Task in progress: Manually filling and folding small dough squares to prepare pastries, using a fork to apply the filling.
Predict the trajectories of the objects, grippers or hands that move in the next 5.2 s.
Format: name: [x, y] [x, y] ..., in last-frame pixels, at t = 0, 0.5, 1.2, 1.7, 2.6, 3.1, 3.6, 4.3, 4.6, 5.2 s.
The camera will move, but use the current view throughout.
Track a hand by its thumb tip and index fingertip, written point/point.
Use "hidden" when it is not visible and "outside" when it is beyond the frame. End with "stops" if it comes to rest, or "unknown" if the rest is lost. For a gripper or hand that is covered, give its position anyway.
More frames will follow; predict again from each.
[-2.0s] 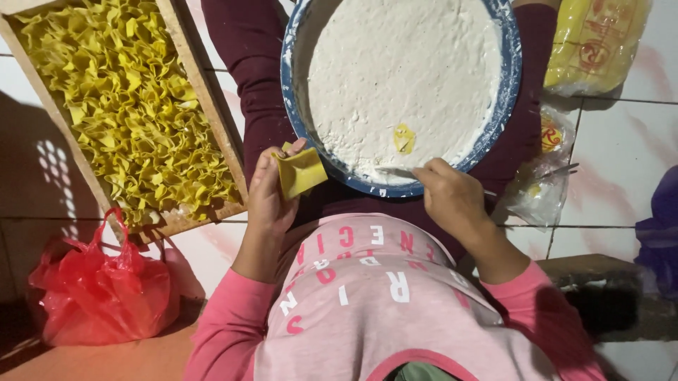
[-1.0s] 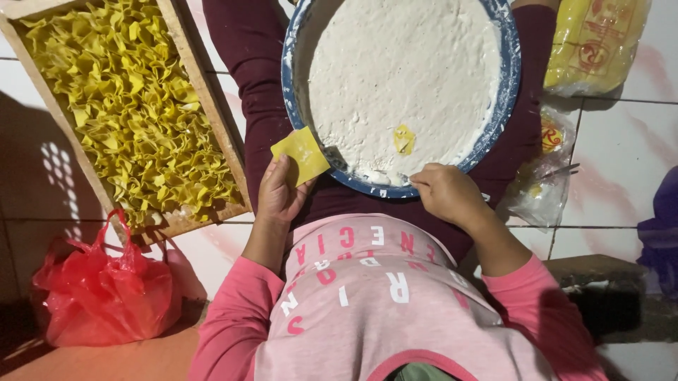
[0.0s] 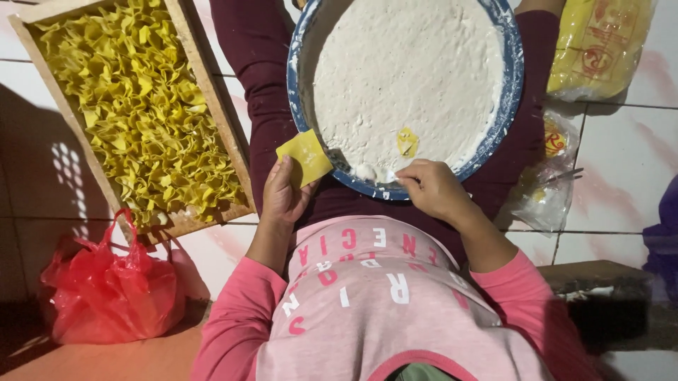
metal fork: [396, 178] [383, 183] [366, 162] [388, 170] [379, 165] [388, 176] [372, 174] [377, 170] [377, 168] [370, 180]
yellow dough square: [304, 158] [305, 158] [341, 153] [325, 146] [342, 151] [323, 147] [354, 164] [348, 178] [352, 176] [354, 176]
left hand: [287, 160]/[294, 149] [288, 156]/[296, 145] [312, 145]/[332, 141] [299, 138]/[314, 137] [318, 140]/[338, 140] [292, 133]/[315, 128] [321, 143]/[353, 143] [337, 154]/[359, 151] [348, 166]/[359, 153] [359, 181]/[358, 165]
right hand: [404, 182]/[396, 180] [392, 182]/[386, 182] [377, 174]/[366, 164] [401, 179]/[392, 173] [394, 174]/[391, 169] [399, 180]/[393, 179] [375, 173]/[373, 171] [369, 170]/[369, 169] [373, 169]/[370, 169] [365, 175]/[361, 175]

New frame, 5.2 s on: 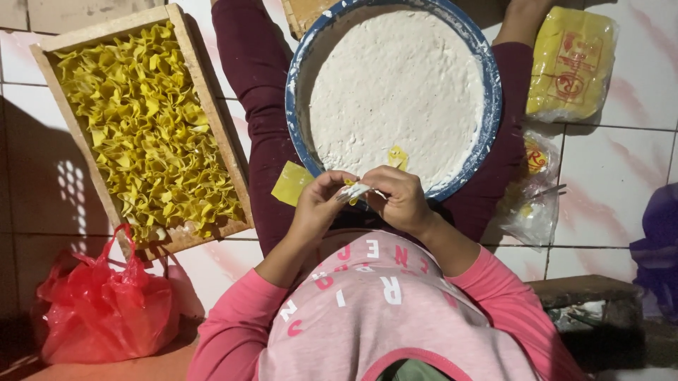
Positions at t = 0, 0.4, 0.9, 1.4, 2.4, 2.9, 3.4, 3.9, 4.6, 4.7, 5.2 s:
metal fork: [366, 190] [370, 184] [392, 163] [381, 171] [390, 170] [388, 172] [390, 169] [388, 183] [392, 198] [389, 197] [366, 178]
yellow dough square: [351, 187] [350, 193] [364, 190] [366, 181] [175, 228] [180, 230] hidden hidden hidden hidden hidden
yellow dough square: [291, 183] [291, 183] [291, 183] [291, 183] [291, 183] [291, 183] [291, 183] [298, 181] [283, 181] [289, 180] [333, 177]
left hand: [355, 193]/[354, 178] [352, 191]/[353, 178] [358, 193]/[359, 180] [361, 191]/[365, 174] [192, 220]/[182, 221] [191, 222]/[182, 223] [260, 199]/[259, 192] [315, 200]/[312, 199] [262, 181]/[268, 180] [266, 181]/[273, 174] [314, 170]/[322, 162]
right hand: [361, 186]/[358, 186] [369, 184]/[368, 184] [380, 174]/[386, 191] [370, 184]/[372, 176] [379, 180]/[384, 184] [378, 183]/[386, 190] [399, 180]/[395, 174] [405, 194]/[396, 190] [400, 196]/[394, 196] [399, 200]/[393, 197] [379, 193]/[370, 183]

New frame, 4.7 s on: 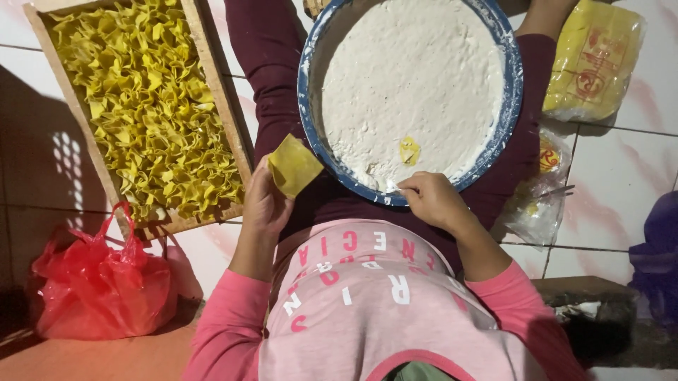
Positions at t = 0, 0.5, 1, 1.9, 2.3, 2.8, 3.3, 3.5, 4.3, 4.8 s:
metal fork: [396, 188] [374, 168] [372, 176] [390, 157] [371, 177] [380, 167] [375, 168] [375, 172] [381, 171] [373, 184]
yellow dough square: [295, 166] [340, 165] [340, 162] [346, 156] [338, 153] [339, 152] [355, 163] [360, 169] [353, 177] [357, 175]
left hand: [270, 165]/[277, 158] [320, 157]/[328, 148] [314, 148]/[332, 148] [320, 143]/[339, 147] [308, 143]/[326, 140] [311, 146]/[327, 152] [325, 146]/[337, 167] [340, 141]/[362, 155] [348, 172]/[362, 159] [361, 178]/[361, 168]
right hand: [406, 192]/[399, 189] [387, 184]/[378, 173] [392, 183]/[380, 179] [410, 161]/[399, 158] [391, 181]/[375, 175] [395, 176]/[387, 174] [379, 182]/[382, 165] [376, 174]/[379, 171] [375, 173]/[378, 174] [368, 181]/[366, 182]

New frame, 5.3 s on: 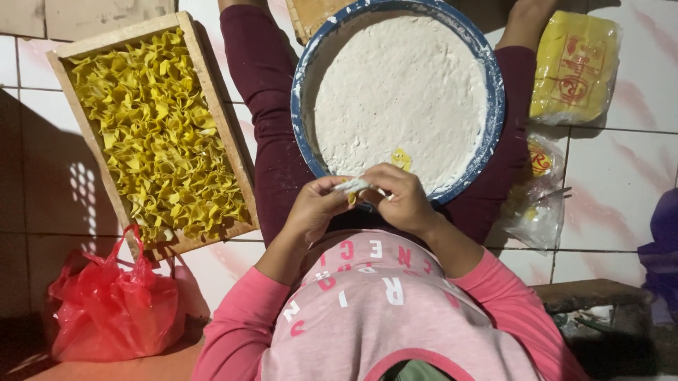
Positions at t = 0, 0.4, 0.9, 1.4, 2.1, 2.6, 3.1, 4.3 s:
metal fork: [366, 186] [386, 169] [380, 165] [373, 171] [367, 166] [362, 168] [365, 171] [371, 157]
yellow dough square: [352, 196] [359, 189] [363, 177] [365, 177] [229, 193] [149, 248] hidden hidden
left hand: [351, 193]/[352, 181] [352, 188]/[354, 181] [361, 186]/[360, 171] [361, 190]/[362, 165] [229, 200]/[221, 193] [164, 242]/[157, 249] [163, 231]/[155, 231] [385, 195]/[378, 200]
right hand: [361, 187]/[362, 186] [379, 180]/[379, 191] [356, 192]/[370, 172] [370, 175]/[368, 174] [359, 176]/[365, 180] [356, 180]/[364, 185] [362, 182]/[365, 179] [468, 171]/[470, 163]

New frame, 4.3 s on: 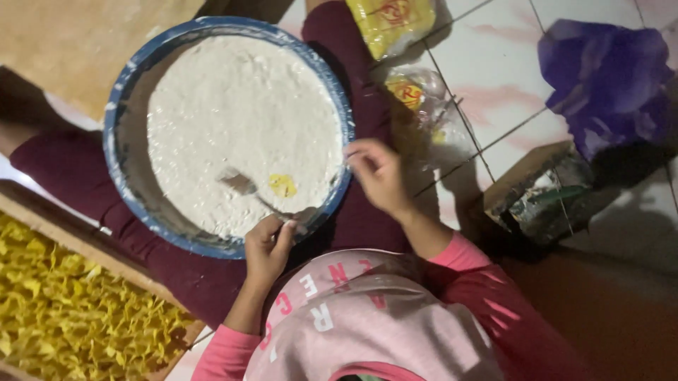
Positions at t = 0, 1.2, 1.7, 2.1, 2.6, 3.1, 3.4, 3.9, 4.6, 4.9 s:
metal fork: [260, 199] [241, 208] [241, 208] [242, 207] stops
left hand: [294, 224]/[292, 231] [279, 224]/[282, 221] [280, 224]/[282, 224] [281, 222]/[285, 218] [282, 221]/[286, 220] [285, 220]/[289, 217] [286, 221]/[289, 217] [287, 220]/[291, 220] [285, 220]/[289, 218] [286, 219]/[288, 216]
right hand: [347, 159]/[344, 152] [416, 143]/[410, 126] [416, 142]/[410, 132] [411, 143]/[410, 134] [417, 149]/[414, 130] [412, 142]/[412, 136] [415, 125]/[416, 129] [410, 145]/[414, 139] [415, 155]/[425, 134] [412, 159]/[419, 135]

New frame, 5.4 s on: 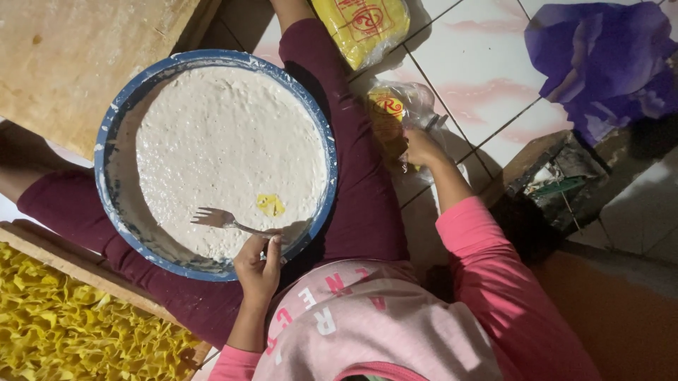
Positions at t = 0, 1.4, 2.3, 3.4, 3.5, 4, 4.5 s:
metal fork: [237, 224] [239, 222] [106, 344] [235, 214] [246, 216] [272, 218] [278, 224]
stack of yellow dough squares: [404, 142] [421, 118] [165, 332] [139, 330] [144, 334] stops
left hand: [278, 236]/[282, 231] [278, 233]/[281, 233] [159, 337]/[179, 326] [222, 293]/[207, 287] [219, 291]/[215, 291] [200, 297]/[202, 295] [146, 316]/[156, 306]
right hand: [403, 158]/[401, 142] [450, 110]/[438, 104] [238, 303]/[214, 277] [246, 224]/[241, 231] [257, 225]/[251, 229] [282, 218]/[272, 218] [295, 217]/[287, 221]

